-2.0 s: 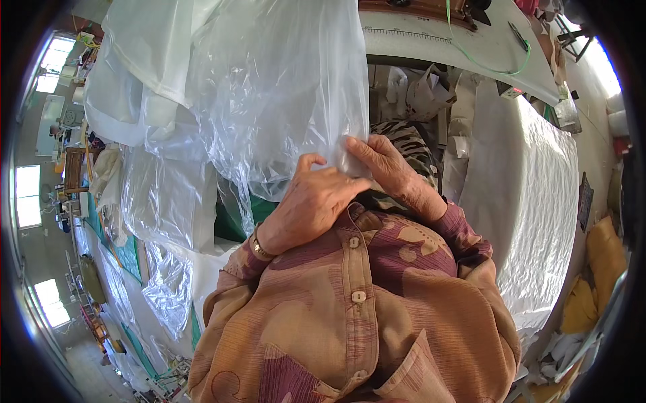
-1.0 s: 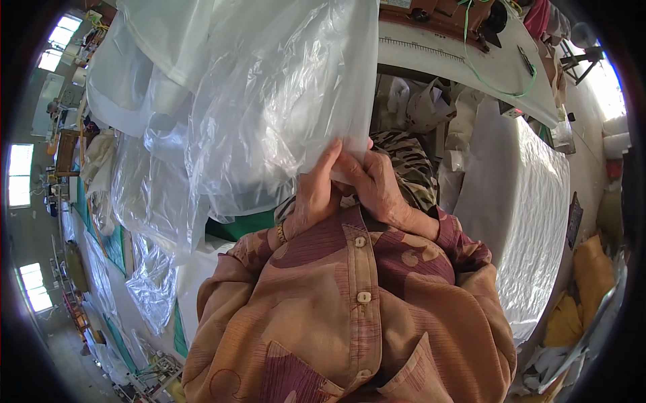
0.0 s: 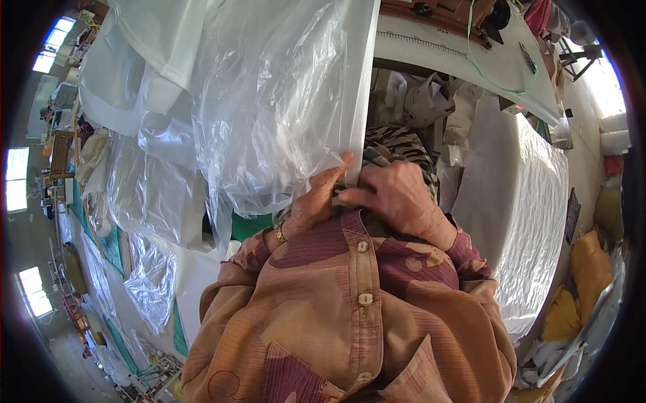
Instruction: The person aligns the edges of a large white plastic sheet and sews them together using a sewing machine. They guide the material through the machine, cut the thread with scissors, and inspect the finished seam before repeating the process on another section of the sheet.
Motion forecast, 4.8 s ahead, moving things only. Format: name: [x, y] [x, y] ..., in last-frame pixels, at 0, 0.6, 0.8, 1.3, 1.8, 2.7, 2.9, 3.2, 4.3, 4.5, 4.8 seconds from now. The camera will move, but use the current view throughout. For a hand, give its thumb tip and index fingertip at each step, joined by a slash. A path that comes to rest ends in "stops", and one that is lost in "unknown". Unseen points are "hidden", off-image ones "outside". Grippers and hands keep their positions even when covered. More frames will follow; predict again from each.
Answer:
large white plastic sheet with clear liner: [247, 91] [250, 85] [245, 69] [237, 38] outside outside outside outside outside outside outside
left hand: [345, 161]/[345, 154] [364, 194]/[384, 177] [346, 168]/[351, 156] [343, 168]/[355, 161] [344, 116]/[352, 114] outside outside outside outside stops
right hand: [347, 194]/[369, 180] [356, 141]/[345, 153] [352, 139]/[336, 148] outside/[367, 3] outside/[368, 5] outside outside outside outside outside outside

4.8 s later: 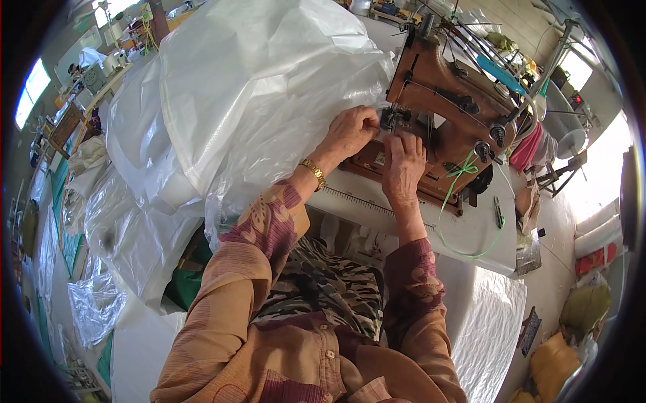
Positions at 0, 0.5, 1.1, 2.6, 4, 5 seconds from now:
large white plastic sheet with clear liner: [237, 111] [242, 101] [241, 99] [239, 102] [174, 171] [182, 179]
left hand: [375, 128]/[371, 125] [360, 134]/[371, 132] [364, 128]/[373, 125] [370, 123]/[373, 120] [272, 210]/[258, 165] [364, 188]/[380, 162]
right hand: [386, 146]/[388, 137] [379, 149]/[389, 136] [371, 149]/[392, 131] [369, 148]/[393, 129] [381, 72]/[384, 58] [408, 7]/[418, 9]

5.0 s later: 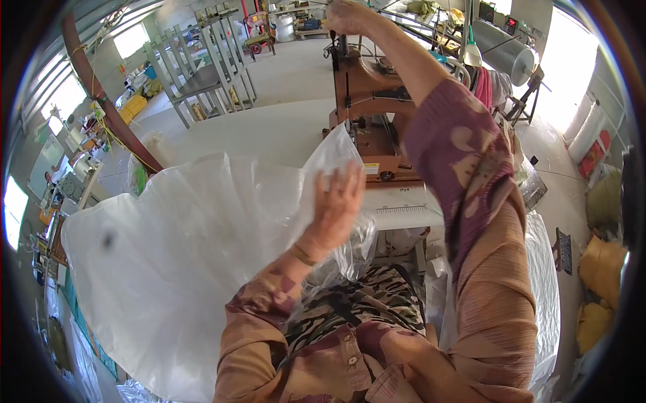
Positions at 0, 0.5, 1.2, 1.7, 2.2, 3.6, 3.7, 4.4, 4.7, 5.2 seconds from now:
large white plastic sheet with clear liner: [197, 252] [200, 247] [209, 251] [203, 267] [199, 274] [196, 285] [196, 286] [208, 251] [218, 255] [232, 260]
left hand: [350, 200]/[354, 173] [302, 131]/[302, 114] [329, 122]/[326, 124] [322, 152]/[317, 155] [315, 145]/[315, 134] [253, 296]/[238, 293] [255, 295]/[242, 292] [87, 313]/[77, 307] [92, 284]/[79, 277] [269, 286]/[268, 284]
right hand: [323, 28]/[332, 26] [324, 27]/[337, 27] [321, 48]/[333, 44] [323, 53]/[333, 47] [357, 129]/[364, 129] [297, 281]/[287, 281] [307, 269]/[298, 271] [320, 262]/[316, 259] [350, 282]/[339, 280] [354, 261]/[354, 260]

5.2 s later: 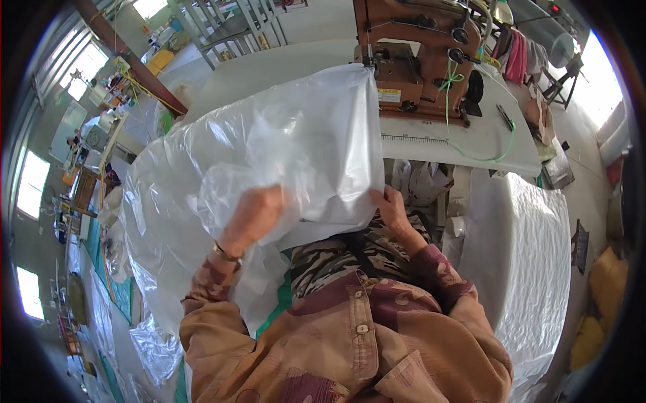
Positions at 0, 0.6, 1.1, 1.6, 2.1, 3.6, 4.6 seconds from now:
large white plastic sheet with clear liner: [247, 176] [253, 195] [254, 195] [253, 198] [252, 197] [255, 166] [250, 164]
left hand: [280, 202]/[280, 201] [328, 268]/[333, 252] [361, 199]/[357, 198] [346, 194]/[340, 193] [360, 196]/[358, 195] [361, 184]/[364, 173] [340, 109]/[334, 92]
right hand: [371, 191]/[372, 192] [369, 190]/[375, 194] [367, 212]/[373, 213] [363, 215]/[368, 215] [358, 218]/[361, 217] [368, 99]/[373, 111] [373, 94]/[363, 106]

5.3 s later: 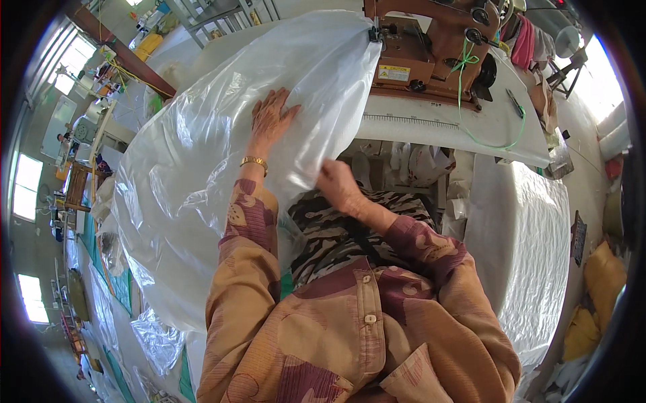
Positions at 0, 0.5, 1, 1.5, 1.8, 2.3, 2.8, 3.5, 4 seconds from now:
large white plastic sheet with clear liner: [222, 161] [222, 157] [238, 162] [247, 163] [255, 158] [260, 168] [257, 183] [258, 183] [233, 174]
left hand: [296, 109]/[285, 90] [296, 112]/[287, 91] [299, 113]/[286, 93] [309, 122]/[307, 103] [362, 179]/[360, 173] [360, 189]/[356, 189] [370, 197]/[367, 193] [358, 199]/[354, 196] [337, 199]/[335, 174]
right hand: [311, 173]/[311, 174] [323, 160]/[317, 152] [384, 204]/[392, 199] [393, 177]/[393, 167] [361, 192]/[360, 195] [375, 202]/[377, 193] [372, 215]/[379, 217] [358, 234]/[362, 229] [298, 192]/[298, 189]

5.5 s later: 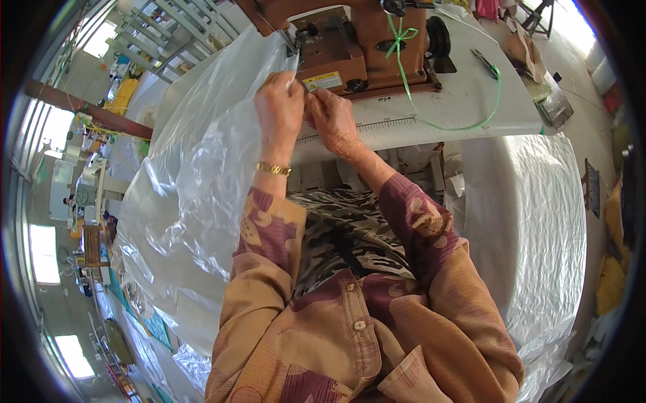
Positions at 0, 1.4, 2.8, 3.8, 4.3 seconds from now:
large white plastic sheet with clear liner: [202, 181] [216, 215] [208, 231] [212, 245] [210, 218]
left hand: [295, 82]/[293, 73] [217, 174]/[206, 162] [299, 243]/[298, 238] [287, 256]/[284, 235] [322, 236]/[322, 225]
right hand: [308, 96]/[310, 108] [337, 222]/[332, 225] [321, 257]/[317, 248] [292, 212]/[294, 204] [303, 93]/[309, 105]

